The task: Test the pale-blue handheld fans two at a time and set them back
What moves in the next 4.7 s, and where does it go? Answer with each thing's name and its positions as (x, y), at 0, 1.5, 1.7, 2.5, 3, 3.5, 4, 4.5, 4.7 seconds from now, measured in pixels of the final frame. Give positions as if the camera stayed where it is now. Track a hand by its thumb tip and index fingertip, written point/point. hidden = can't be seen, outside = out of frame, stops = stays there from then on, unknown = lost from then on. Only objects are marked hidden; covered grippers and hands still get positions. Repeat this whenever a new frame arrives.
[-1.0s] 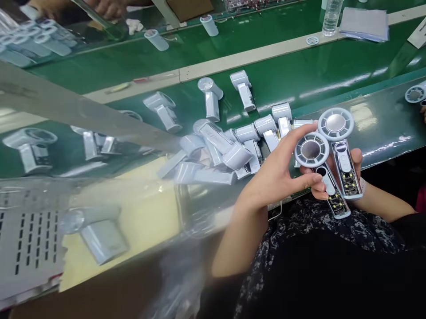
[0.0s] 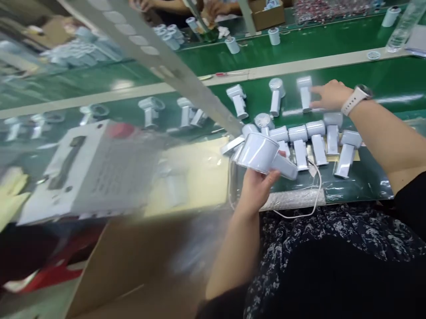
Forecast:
pale-blue handheld fan: (265, 157) (208, 185) (241, 183) (252, 175) (225, 182) (242, 189) (264, 170) (286, 175) (283, 174)
pale-blue handheld fan: (305, 91) (240, 168) (266, 168) (268, 143) (251, 154) (262, 157) (312, 150) stops
white charging cable: (317, 199) (320, 203) (319, 207) (307, 220) (294, 214) (309, 220) (313, 212) stops
left hand: (279, 166)/(278, 155) (173, 197)/(228, 181) (201, 196)/(249, 183) (218, 195)/(270, 174) (198, 198)/(255, 178) (215, 201)/(266, 179) (264, 181)/(277, 167) (304, 196)/(293, 174) (301, 198)/(291, 171)
right hand: (310, 111)/(313, 98) (302, 177)/(295, 179) (306, 193)/(304, 198) (293, 194)/(303, 205) (288, 197)/(298, 208) (300, 180)/(310, 192) (313, 178)/(299, 156) (319, 172)/(307, 161) (318, 174)/(307, 163)

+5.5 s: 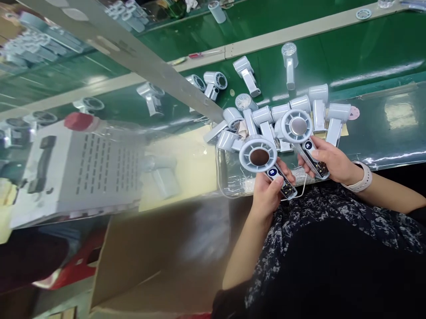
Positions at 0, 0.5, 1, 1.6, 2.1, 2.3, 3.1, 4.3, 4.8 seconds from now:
pale-blue handheld fan: (266, 165) (268, 161) (268, 155) (276, 157) (267, 158) (266, 160) (278, 151) (287, 175) (233, 267)
pale-blue handheld fan: (304, 139) (305, 139) (309, 137) (311, 141) (303, 142) (304, 141) (317, 141) (322, 169) (335, 153)
left hand: (284, 176)/(279, 164) (284, 170)/(280, 155) (272, 163)/(274, 159) (281, 178)/(277, 158) (276, 173)/(282, 157) (269, 172)/(281, 158) (281, 162)/(275, 146) (287, 175)/(284, 168) (245, 241)/(240, 170)
right hand: (306, 154)/(303, 151) (306, 151)/(305, 151) (316, 134)/(299, 148) (318, 142)/(305, 149) (306, 154)/(294, 145) (308, 158)/(297, 148) (322, 142)/(312, 137) (315, 180)/(304, 152) unknown

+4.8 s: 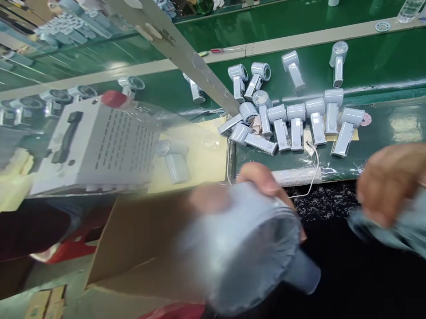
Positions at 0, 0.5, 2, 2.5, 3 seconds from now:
pale-blue handheld fan: (250, 244) (258, 147) outside stops
pale-blue handheld fan: (344, 154) (359, 139) (324, 146) (326, 147) (322, 148)
left hand: (257, 225)/(252, 161) (261, 146)/(234, 126) unknown

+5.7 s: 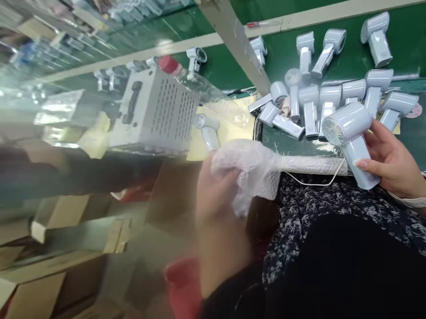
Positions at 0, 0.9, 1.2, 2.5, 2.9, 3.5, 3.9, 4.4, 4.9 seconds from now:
pale-blue handheld fan: (351, 138) (338, 146) (312, 153) hidden hidden hidden hidden hidden hidden
pale-blue handheld fan: (377, 37) (377, 37) (377, 37) (377, 37) (383, 27) (317, 87) (266, 135) (274, 133) (266, 136)
pale-blue handheld fan: outside outside outside outside outside (349, 55) (287, 116) (297, 114) (290, 115)
white charging cable: (329, 182) (329, 182) (329, 182) (329, 182) (329, 182) (329, 182) (340, 183) (318, 181) (327, 192)
translucent plastic bag: hidden (288, 149) (276, 151) hidden hidden hidden hidden hidden hidden
right hand: (352, 159)/(355, 113) (342, 162)/(354, 117) (324, 166)/(313, 145) (400, 52)/(407, 60) (377, 64)/(397, 47) (314, 168)/(313, 155) (325, 150)/(321, 153) (310, 173)/(319, 179) (321, 170)/(327, 180)

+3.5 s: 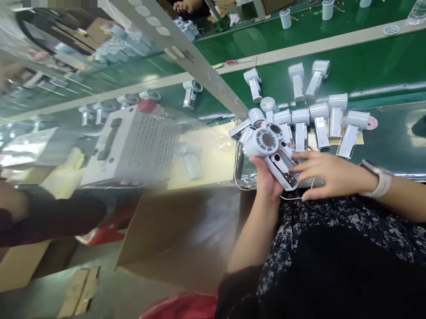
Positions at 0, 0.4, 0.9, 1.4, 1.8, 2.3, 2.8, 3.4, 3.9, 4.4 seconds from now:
pale-blue handheld fan: (284, 111) (238, 160) (243, 158) (237, 160) (250, 171) (295, 172) (268, 154) (276, 153) stops
pale-blue handheld fan: (308, 83) (255, 141) (263, 137) (258, 139) (262, 141) (290, 130) (322, 133) (316, 139) (315, 144) (312, 152)
white charging cable: (296, 198) (318, 194) (291, 197) (299, 206) (298, 202) (304, 197) (310, 192) stops
right hand: (295, 182)/(294, 169) (305, 163)/(302, 166) (289, 189)/(300, 193) (296, 185)/(306, 194) (297, 171)/(304, 185) (304, 170)/(289, 147) (317, 163)/(313, 145) (313, 163)/(311, 144) (315, 160)/(310, 150) (312, 165)/(307, 155)

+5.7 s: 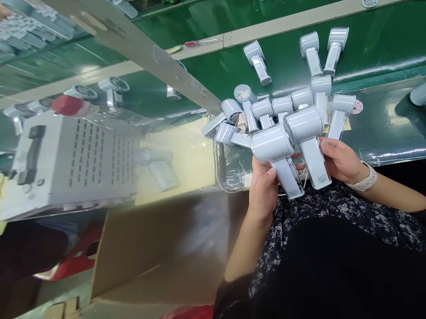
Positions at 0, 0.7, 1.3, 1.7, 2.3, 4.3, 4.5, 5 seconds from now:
pale-blue handheld fan: (277, 155) (272, 160) (265, 143) (276, 144) (293, 144) (302, 152) (331, 127) outside
pale-blue handheld fan: (308, 140) (310, 145) (314, 135) (324, 127) (323, 132) (332, 166) (351, 120) outside
left hand: (278, 166)/(275, 149) (277, 167)/(282, 156) (268, 157)/(271, 146) (280, 159)/(273, 140) (288, 162)/(282, 141) (305, 175)/(267, 135) (310, 155)/(289, 124) (281, 148)/(281, 144)
right hand: (318, 141)/(308, 152) (317, 143)/(310, 156) (316, 128)/(305, 136) (332, 123)/(310, 123) (321, 125)/(310, 124) (303, 183)/(286, 122) (336, 153)/(337, 102) (374, 77)/(382, 63)

